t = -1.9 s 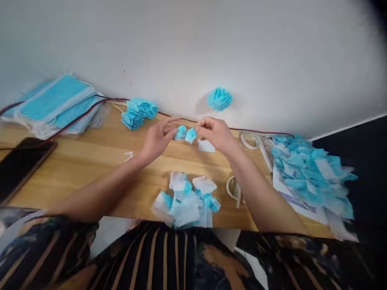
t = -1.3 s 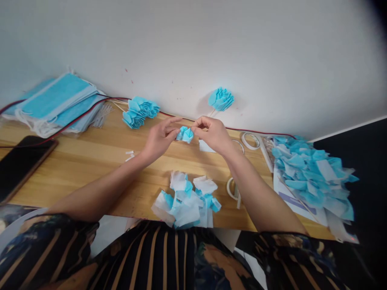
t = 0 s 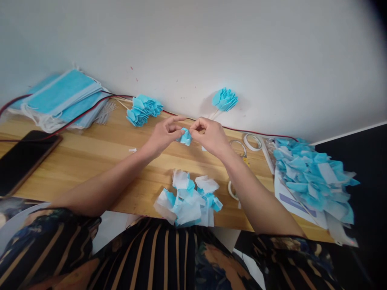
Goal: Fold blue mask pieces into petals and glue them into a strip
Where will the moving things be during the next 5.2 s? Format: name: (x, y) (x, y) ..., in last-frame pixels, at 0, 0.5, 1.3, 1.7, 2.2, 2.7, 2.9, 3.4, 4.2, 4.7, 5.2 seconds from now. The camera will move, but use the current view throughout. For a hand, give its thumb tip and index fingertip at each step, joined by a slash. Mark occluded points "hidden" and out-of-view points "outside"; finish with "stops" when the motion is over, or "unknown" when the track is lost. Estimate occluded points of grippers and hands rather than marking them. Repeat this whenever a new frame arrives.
strip of folded blue petals: (186, 138) (186, 140) (190, 134) (190, 132) (192, 137) (191, 133) (191, 131) (196, 138) (194, 137) (193, 133) (199, 135)
left hand: (188, 131)/(186, 120) (189, 133)/(189, 121) (191, 138)/(187, 139) (190, 136)/(186, 138) (192, 141)/(187, 143) (190, 137)/(186, 139) (192, 137)/(185, 142) (198, 144)/(190, 146) (194, 142)/(188, 143) (193, 140)/(186, 140) (194, 140)/(193, 139)
right hand: (191, 131)/(192, 134) (189, 136)/(186, 127) (194, 130)/(193, 122) (204, 123)/(199, 117) (197, 137)/(191, 110) (223, 135)/(227, 106) (239, 150)/(241, 130) (209, 140)/(205, 120) (202, 134)/(197, 121) (193, 145)/(195, 128) (202, 144)/(202, 124)

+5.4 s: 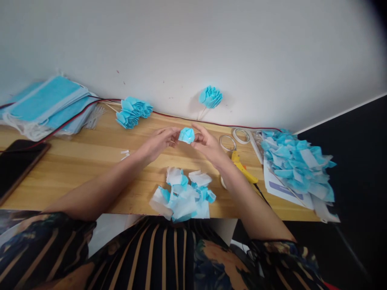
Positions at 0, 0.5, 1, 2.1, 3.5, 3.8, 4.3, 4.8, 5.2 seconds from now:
strip of folded blue petals: (187, 135) (180, 140) (180, 140) (175, 137) stops
square blue and white mask piece: hidden hidden hidden hidden (205, 158) (206, 152) (212, 140) (200, 143) (196, 146)
crumpled white and blue mask scrap: hidden hidden hidden (202, 186) (202, 177) stops
left hand: (180, 130)/(182, 134) (179, 133)/(174, 139) (178, 134)/(174, 139) (170, 127)/(166, 135) (192, 161)/(191, 163) (203, 175)/(208, 170) (200, 189)/(206, 183) (195, 150)/(193, 152) (194, 147)/(189, 153)
right hand: (191, 145)/(189, 124) (189, 144)/(185, 125) (193, 129)/(189, 119) (230, 175)/(225, 166) (213, 155)/(209, 158) (212, 148)/(210, 152) (218, 136)/(216, 141) (208, 138)/(205, 135) (203, 143)/(200, 143)

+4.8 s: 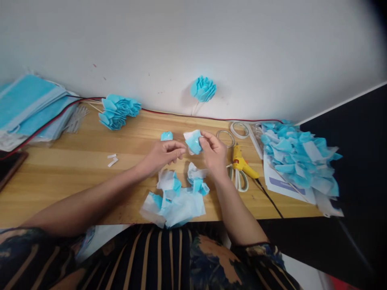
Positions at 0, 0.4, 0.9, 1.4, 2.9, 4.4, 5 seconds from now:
square blue and white mask piece: (193, 142) (188, 146) (191, 144) (190, 145) (182, 145) stops
yellow hot glue gun: (241, 163) (241, 163) (241, 163) (241, 163) (241, 161) (258, 175) (258, 175)
white-handled scissors: (238, 177) (238, 177) (238, 177) (238, 177) (238, 177) (235, 170) (228, 176)
left hand: (187, 151)/(185, 153) (185, 148)/(181, 154) (188, 152)/(184, 152) (186, 147)/(182, 149) (180, 142)/(173, 148) (183, 144)/(174, 149) (180, 141)/(172, 147)
right hand: (201, 137)/(197, 133) (195, 142)/(192, 142) (198, 141)/(194, 142) (198, 141)/(194, 142) (249, 153)/(245, 145) (233, 180)/(240, 164) (231, 190)/(236, 166)

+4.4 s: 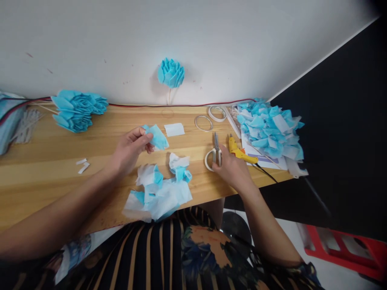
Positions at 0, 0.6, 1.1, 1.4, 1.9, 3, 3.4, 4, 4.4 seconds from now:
white-handled scissors: (216, 153) (209, 159) (237, 128) (236, 128) hidden hidden (238, 130) stops
thin tape ring: (204, 123) (204, 123) (204, 123) (204, 123) (217, 108) (217, 114) (211, 118) stops
white tape roll: (217, 114) (217, 114) (217, 114) (217, 114) (216, 113) (211, 119) stops
right hand: (216, 162)/(220, 146) (213, 172)/(215, 148) (242, 135)/(247, 119) (236, 127)/(238, 117) (218, 119)/(216, 120) (216, 123)/(216, 126) (244, 125)/(245, 125) (252, 131)/(251, 131) (284, 116)/(288, 111)

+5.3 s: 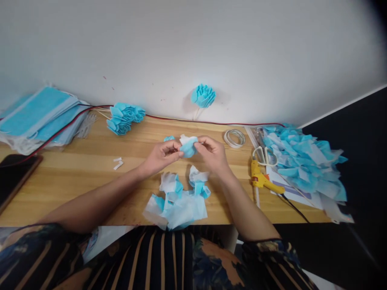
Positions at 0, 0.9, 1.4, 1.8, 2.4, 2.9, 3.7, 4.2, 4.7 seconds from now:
left hand: (186, 152)/(181, 156) (187, 154)/(187, 148) (181, 146)/(178, 148) (183, 150)/(184, 136) (184, 151)/(183, 142) (178, 141)/(182, 134) (185, 153)/(181, 135) (180, 145)/(179, 147) (186, 153)/(179, 158)

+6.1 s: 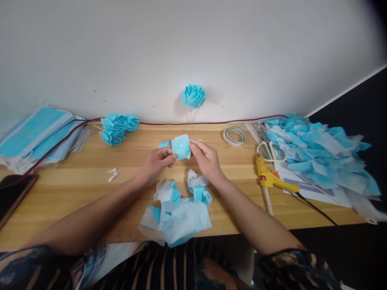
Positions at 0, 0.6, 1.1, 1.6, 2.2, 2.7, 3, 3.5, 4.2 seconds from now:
square blue and white mask piece: (181, 147) (181, 146) (174, 143) (175, 143) (177, 146) (184, 152) (181, 155) (180, 155) (186, 149)
left hand: (180, 155)/(172, 162) (179, 152)/(173, 161) (177, 153)/(169, 158) (175, 151)/(168, 159) (178, 154)/(169, 161) (178, 154)/(174, 155) (180, 161)/(177, 136) (174, 151)/(172, 140) (174, 148)/(171, 157)
right hand: (190, 145)/(183, 142) (186, 149)/(183, 139) (186, 148)/(183, 135) (189, 150)/(183, 137) (192, 143)/(187, 134) (187, 150)/(189, 137) (183, 154)/(184, 141) (188, 147)/(184, 139) (187, 151)/(186, 135)

